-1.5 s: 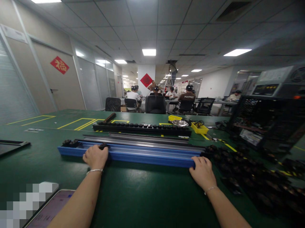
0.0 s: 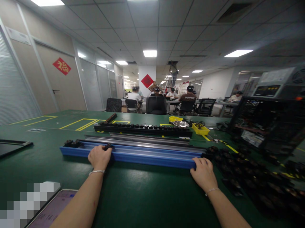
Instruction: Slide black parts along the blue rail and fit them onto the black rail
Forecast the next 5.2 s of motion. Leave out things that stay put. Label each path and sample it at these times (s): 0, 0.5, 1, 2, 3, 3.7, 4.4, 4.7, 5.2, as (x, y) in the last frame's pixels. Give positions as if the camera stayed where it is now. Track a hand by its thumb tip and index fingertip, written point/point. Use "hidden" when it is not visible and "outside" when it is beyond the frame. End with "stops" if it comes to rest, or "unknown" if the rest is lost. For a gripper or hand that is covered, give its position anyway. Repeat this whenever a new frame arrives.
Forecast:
small black plastic part: (108, 148) (108, 147) (108, 147) (108, 148) (112, 148) (113, 148) (115, 148) stops
left hand: (110, 147)/(105, 148) (110, 148)/(106, 148) (111, 148)/(106, 149) (110, 148)/(106, 149) (115, 148)/(110, 148) (116, 148)/(111, 149) (117, 148)/(112, 149) stops

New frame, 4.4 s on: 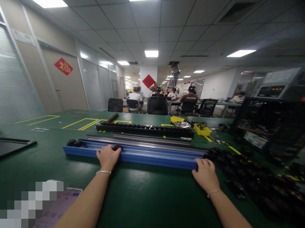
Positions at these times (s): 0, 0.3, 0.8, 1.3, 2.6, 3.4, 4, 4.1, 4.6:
small black plastic part: (117, 148) (117, 148) (118, 148) (120, 148) (124, 149) (127, 149) stops
left hand: (119, 148)/(114, 149) (120, 148)/(115, 149) (120, 148)/(115, 149) (123, 148)/(118, 149) (127, 148)/(123, 150) (130, 149)/(126, 151) (131, 149)/(126, 151) stops

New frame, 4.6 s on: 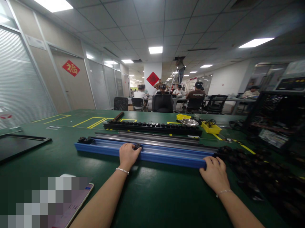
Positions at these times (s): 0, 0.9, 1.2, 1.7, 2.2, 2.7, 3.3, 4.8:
small black plastic part: (137, 147) (139, 147) (140, 147) (142, 148) (143, 147) (144, 148) (149, 149) (154, 149)
left hand: (140, 147)/(135, 149) (141, 148)/(137, 150) (142, 148)/(138, 150) (144, 149)/(140, 150) (144, 149)/(141, 149) (144, 149)/(143, 150) (147, 151)/(147, 151) (150, 155)/(150, 153)

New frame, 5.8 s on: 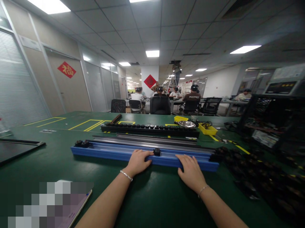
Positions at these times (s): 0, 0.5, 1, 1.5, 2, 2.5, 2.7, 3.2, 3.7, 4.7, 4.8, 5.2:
small black plastic part: (157, 152) (157, 151) (158, 151) (159, 151) (160, 151) (160, 152) (160, 152) (162, 151) (163, 152) (165, 152) (165, 152) (170, 153)
right hand: (181, 167)/(176, 155) (165, 165)/(159, 156) (166, 164)/(160, 155) (167, 164)/(161, 155) (168, 164)/(162, 155) (168, 164)/(162, 155) (168, 164)/(162, 156) (169, 164)/(163, 156) (170, 164)/(164, 156) (173, 163)/(167, 156) (173, 163)/(167, 156) (177, 161)/(172, 157)

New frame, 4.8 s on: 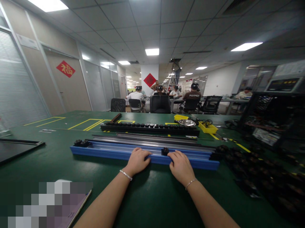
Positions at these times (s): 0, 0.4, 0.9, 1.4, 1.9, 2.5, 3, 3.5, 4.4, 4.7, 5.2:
small black plastic part: (165, 151) (170, 152) (171, 152) (173, 152) (174, 152) (177, 152) (180, 152) (182, 153) (186, 153) (186, 154) (188, 154)
right hand: (173, 162)/(167, 155) (178, 161)/(172, 156) (178, 160)/(173, 157) (180, 160)/(174, 157) (182, 160)/(177, 158) (183, 159)/(179, 159) (181, 154)/(184, 160) (181, 154)/(182, 150) (184, 154)/(186, 151) stops

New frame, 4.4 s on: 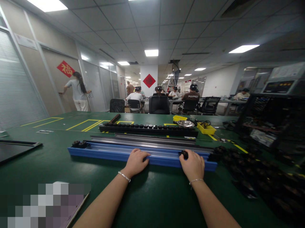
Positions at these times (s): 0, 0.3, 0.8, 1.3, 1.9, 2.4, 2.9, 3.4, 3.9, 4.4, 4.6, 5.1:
small black plastic part: (184, 155) (184, 155) (186, 155) (187, 155) (190, 154) (192, 154) (192, 155) (194, 155) (195, 155) (197, 155) (197, 155) (200, 155)
right hand: (183, 155)/(184, 153) (183, 155)/(184, 152) (185, 155)/(186, 152) (185, 155)/(188, 151) (188, 155)/(190, 151) (190, 156)/(193, 150) (191, 156)/(193, 151) (193, 156)/(195, 151) (194, 156)/(196, 152) (195, 156)/(197, 152) (195, 156)/(198, 152) (198, 156)/(201, 152)

